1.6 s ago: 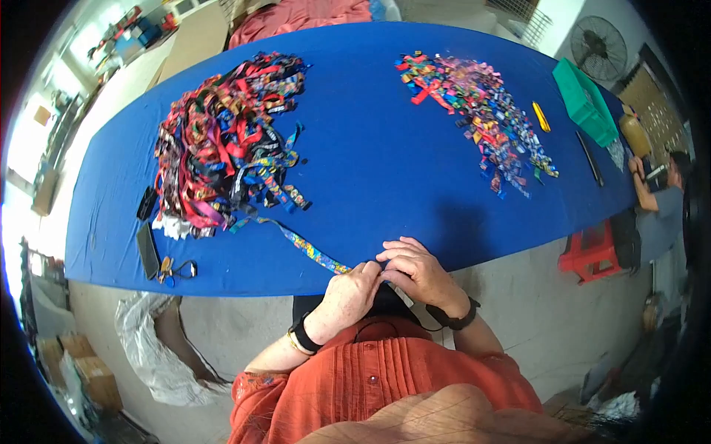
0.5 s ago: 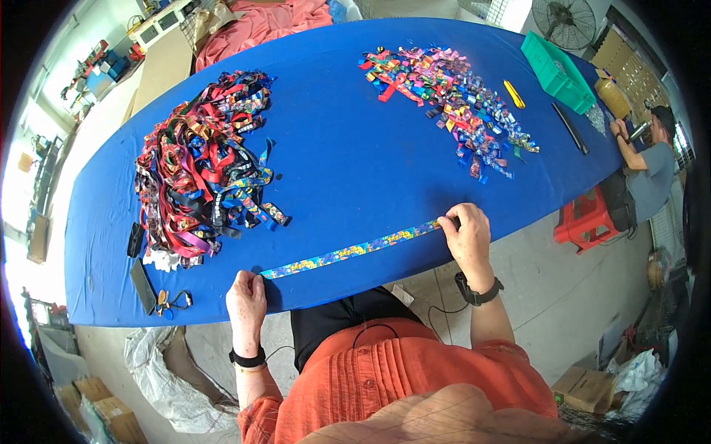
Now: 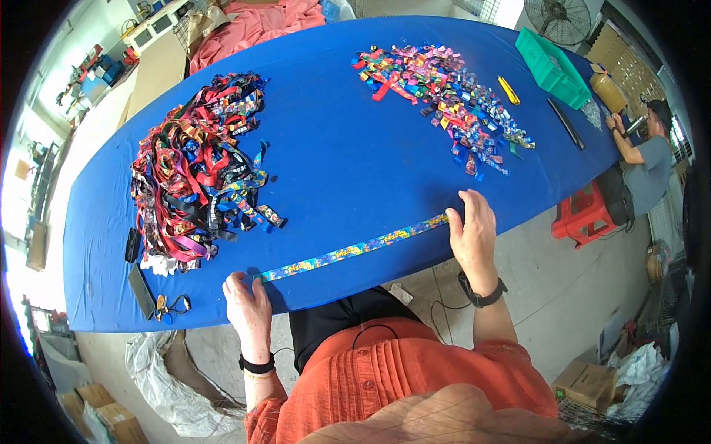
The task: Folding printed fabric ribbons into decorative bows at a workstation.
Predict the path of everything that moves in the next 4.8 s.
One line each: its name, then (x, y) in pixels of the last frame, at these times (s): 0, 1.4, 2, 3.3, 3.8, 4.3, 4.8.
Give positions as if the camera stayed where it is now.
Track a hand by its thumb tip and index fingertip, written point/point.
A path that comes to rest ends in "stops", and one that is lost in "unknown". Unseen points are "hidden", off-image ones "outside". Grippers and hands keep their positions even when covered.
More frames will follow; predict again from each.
left hand: (255, 282)/(242, 277) (299, 295)/(261, 272) (296, 300)/(256, 277) (312, 286)/(272, 267) unknown
right hand: (451, 211)/(463, 194) (415, 238)/(429, 203) (414, 241)/(425, 204) (431, 226)/(436, 194) unknown

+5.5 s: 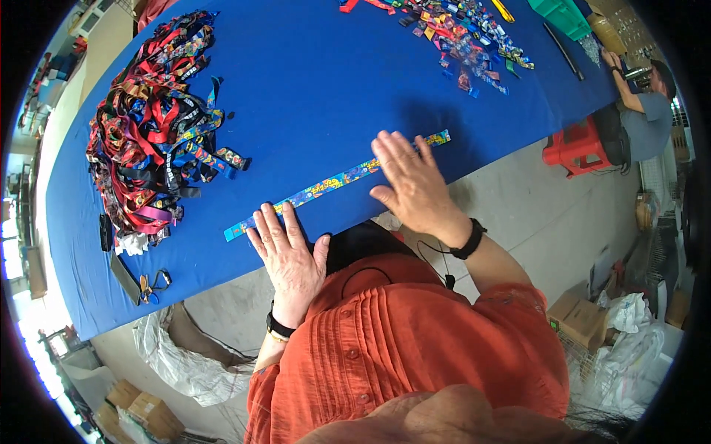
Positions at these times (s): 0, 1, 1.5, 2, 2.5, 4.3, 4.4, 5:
left hand: (323, 237)/(283, 206) (280, 234)/(232, 219) (349, 234)/(316, 196) (307, 241)/(258, 213) unknown
right hand: (374, 190)/(381, 143) (418, 163)/(429, 121) (335, 235)/(323, 188) (395, 186)/(400, 139) unknown

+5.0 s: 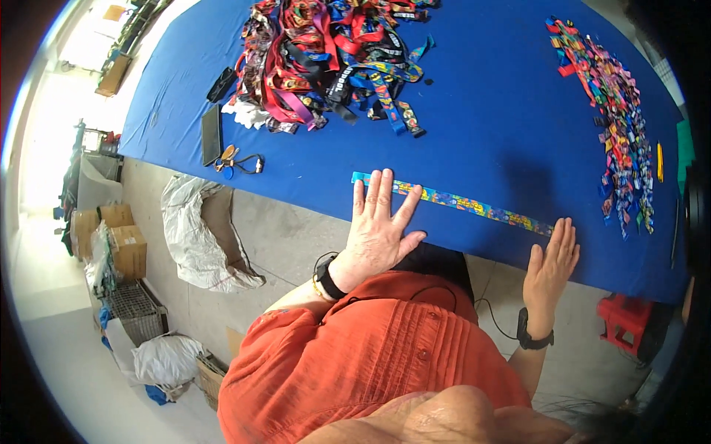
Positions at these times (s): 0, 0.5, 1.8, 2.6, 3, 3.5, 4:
left hand: (422, 234)/(419, 188) (418, 231)/(414, 185) (412, 227)/(418, 190) (418, 227)/(422, 190) (420, 221)/(424, 188) (414, 203)/(425, 186) (414, 203)/(425, 185)
right hand: (539, 244)/(562, 219) (537, 243)/(561, 218) (496, 249)/(519, 218) (498, 247)/(519, 216) (500, 246)/(520, 216) (511, 239)/(522, 217) (509, 239)/(521, 217)

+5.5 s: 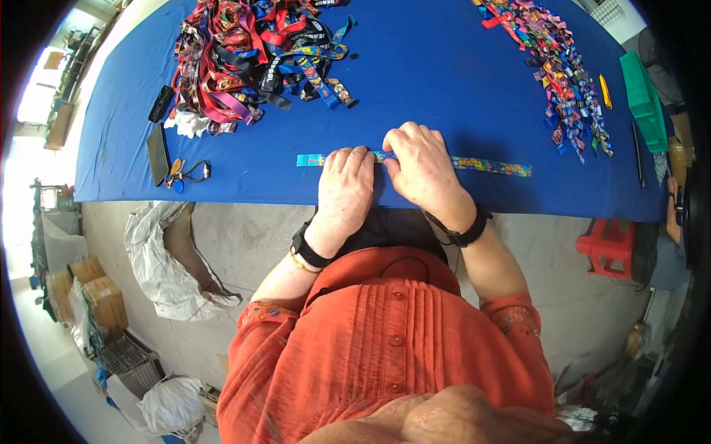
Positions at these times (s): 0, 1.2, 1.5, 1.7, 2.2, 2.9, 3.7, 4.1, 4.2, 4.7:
blue and yellow printed ribbon: (389, 158) (382, 152) (382, 154) (384, 151) (386, 157) (388, 149) (390, 176) (388, 167) (387, 166) (386, 157)
left hand: (366, 174)/(371, 155) (368, 161)/(367, 145) (374, 158)/(375, 151) (380, 158)/(382, 152) (381, 154)/(385, 142) (389, 162)/(393, 150) (362, 139)/(373, 138) (355, 133)/(368, 134) (354, 133)/(368, 135) (342, 131)/(356, 133)
right hand: (393, 160)/(392, 148) (388, 154)/(390, 146) (389, 154)/(391, 146) (391, 151)/(393, 144) (395, 149)/(395, 143) (391, 153)/(394, 138) (432, 174)/(430, 165) (413, 183)/(410, 165) (412, 182)/(410, 166) (422, 178)/(428, 168)

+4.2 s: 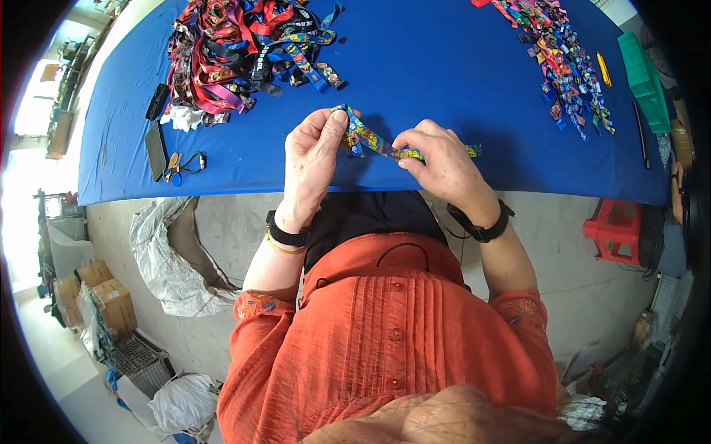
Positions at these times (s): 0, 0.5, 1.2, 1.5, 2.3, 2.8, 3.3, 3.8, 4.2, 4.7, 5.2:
blue and yellow printed ribbon: (381, 148) (380, 139) (380, 126) (385, 128) (401, 127) (401, 127) (401, 147) (405, 166) (403, 170) (401, 168) (399, 158)
left hand: (343, 112)/(357, 115) (330, 111)/(346, 113) (323, 116)/(341, 118) (334, 118)/(354, 122) (353, 129)/(370, 136) (354, 127)/(370, 132) (361, 131)/(374, 139) (377, 145)/(383, 153) (382, 157)/(383, 167) (386, 155)/(382, 165) (370, 139)/(379, 145)
right hand: (408, 162)/(404, 145) (417, 157)/(422, 147) (436, 133)/(426, 113) (442, 114)/(428, 96) (445, 108)/(435, 98) (448, 105)/(437, 91) (442, 108)/(430, 100) (420, 123)/(410, 115) (425, 121)/(408, 118) (416, 121)/(408, 118) (432, 114)/(426, 109)

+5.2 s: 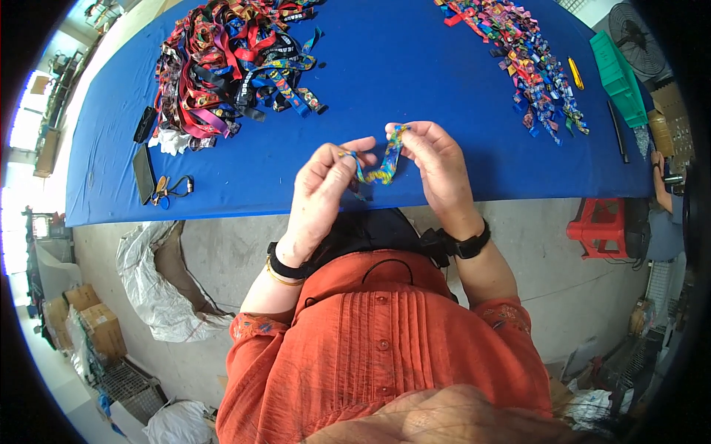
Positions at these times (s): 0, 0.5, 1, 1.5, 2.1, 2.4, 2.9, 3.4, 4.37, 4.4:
blue and yellow printed ribbon: (379, 175) (378, 134) (393, 117) (396, 118) (412, 58) (406, 25) (391, 42) (392, 59) (395, 68) (395, 68)
left hand: (351, 159)/(359, 164) (339, 124)/(351, 123) (343, 112)/(351, 103) (340, 105)/(350, 97) (366, 37)/(370, 30) (367, 8)/(369, 2) (361, 31)/(362, 24) (366, 41)/(370, 34) (372, 39)/(376, 35) (373, 39)/(377, 35)
right hand: (408, 132)/(402, 128) (434, 114)/(425, 114) (452, 117)/(443, 117) (450, 120)/(442, 118) (470, 44)/(464, 40) (456, 9)/(451, 4) (422, 20)/(417, 20) (415, 34)/(413, 35) (409, 37)/(402, 37) (408, 38)/(402, 38)

